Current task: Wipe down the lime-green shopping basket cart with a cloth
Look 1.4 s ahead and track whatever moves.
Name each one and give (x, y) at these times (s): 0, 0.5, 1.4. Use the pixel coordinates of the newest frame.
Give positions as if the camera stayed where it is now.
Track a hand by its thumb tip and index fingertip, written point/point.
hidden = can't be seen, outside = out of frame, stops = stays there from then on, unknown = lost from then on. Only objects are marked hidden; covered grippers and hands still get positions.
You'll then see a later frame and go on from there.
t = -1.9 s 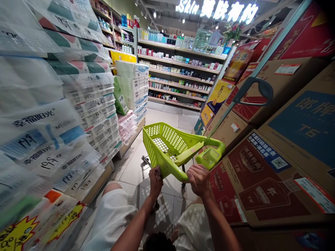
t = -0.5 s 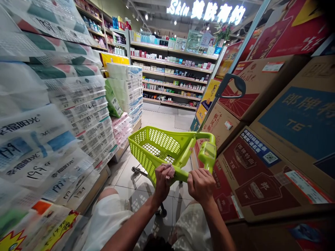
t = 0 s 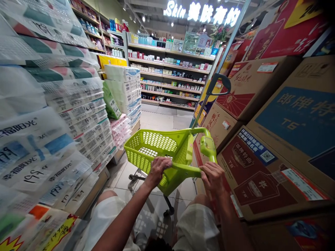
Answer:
small pinkish cloth: (166, 162) (154, 160) (134, 165)
left hand: (158, 167)/(167, 160) (152, 167)/(161, 158) (133, 170)/(130, 161)
right hand: (202, 171)/(199, 173) (188, 167)/(186, 163) (185, 173)/(182, 166)

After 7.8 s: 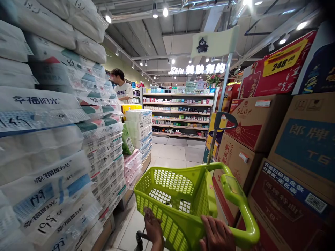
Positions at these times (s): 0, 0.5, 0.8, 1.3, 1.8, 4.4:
lime-green shopping basket cart: (181, 201) (184, 204) (183, 205) (182, 203) (185, 206) (198, 207)
small pinkish cloth: hidden hidden hidden (172, 211) (162, 207) (157, 233)
right hand: (205, 235)/(201, 213) (208, 240)/(203, 218) (209, 240)/(205, 219) (213, 243)/(206, 221) (226, 239)/(217, 222) outside

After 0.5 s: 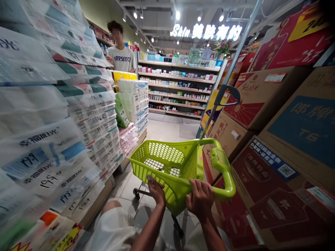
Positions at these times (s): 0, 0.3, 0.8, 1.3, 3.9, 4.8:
lime-green shopping basket cart: (173, 169) (172, 170) (172, 168) (174, 170) (185, 171) (184, 172)
small pinkish cloth: hidden hidden (162, 174) (153, 171) (149, 189) (146, 166)
right hand: (190, 193)/(189, 179) (191, 193)/(189, 180) (194, 195)/(191, 181) (204, 193)/(199, 182) (170, 201)/(168, 204) (175, 207)/(175, 209)

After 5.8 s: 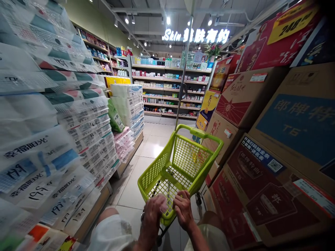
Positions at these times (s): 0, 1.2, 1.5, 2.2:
small pinkish cloth: (161, 204) (147, 205) (142, 205) (140, 187)
right hand: (177, 207)/(176, 212) (174, 210)/(173, 214) (178, 209)/(177, 215) (157, 215)/(160, 217)

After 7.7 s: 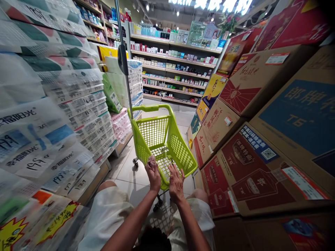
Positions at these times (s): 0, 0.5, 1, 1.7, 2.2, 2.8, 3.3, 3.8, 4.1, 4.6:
lime-green shopping basket cart: (161, 146) (161, 146) (161, 145) (160, 145) (160, 144) (157, 140) (154, 142) (153, 143) (152, 144) (155, 146)
small pinkish cloth: (152, 163) (162, 185) (160, 185) (158, 159) (165, 157) (155, 146) (147, 145) (130, 133) (134, 139) (153, 152)
left hand: (156, 167)/(152, 164) (165, 186)/(164, 182) (167, 193)/(169, 189) (159, 163)/(161, 160) (162, 156)/(167, 156) (152, 147)/(158, 145) (141, 141)/(146, 139) (135, 140)/(140, 138) (137, 143)/(141, 140) (147, 152)/(154, 150)
right hand: (171, 176)/(167, 166) (184, 170)/(176, 162) (183, 168)/(174, 163) (183, 171)/(171, 179) (190, 167)/(176, 168) (178, 161)/(170, 160) (173, 162)/(167, 161) (178, 164)/(172, 168) (183, 165)/(176, 168) (179, 169)/(177, 171)

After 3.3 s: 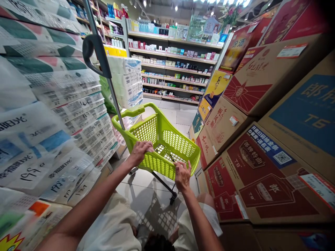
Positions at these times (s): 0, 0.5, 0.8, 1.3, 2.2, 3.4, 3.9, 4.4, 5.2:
lime-green shopping basket cart: (156, 144) (154, 146) (154, 147) (157, 148) (160, 151) (177, 152) (178, 153) (180, 152) (182, 150)
small pinkish cloth: (148, 148) (130, 136) (135, 142) (155, 156) (127, 156) hidden (139, 153) (155, 150) (123, 152)
left hand: (142, 144)/(147, 142) (136, 143)/(141, 140) (138, 146)/(142, 142) (149, 156)/(156, 153) (125, 156)/(124, 153) unknown
right hand: (177, 166)/(170, 164) (182, 168)/(175, 171) (187, 169)/(179, 172) (183, 173)/(181, 174) (168, 163)/(171, 165) (172, 156)/(169, 159) (178, 157)/(176, 162) unknown

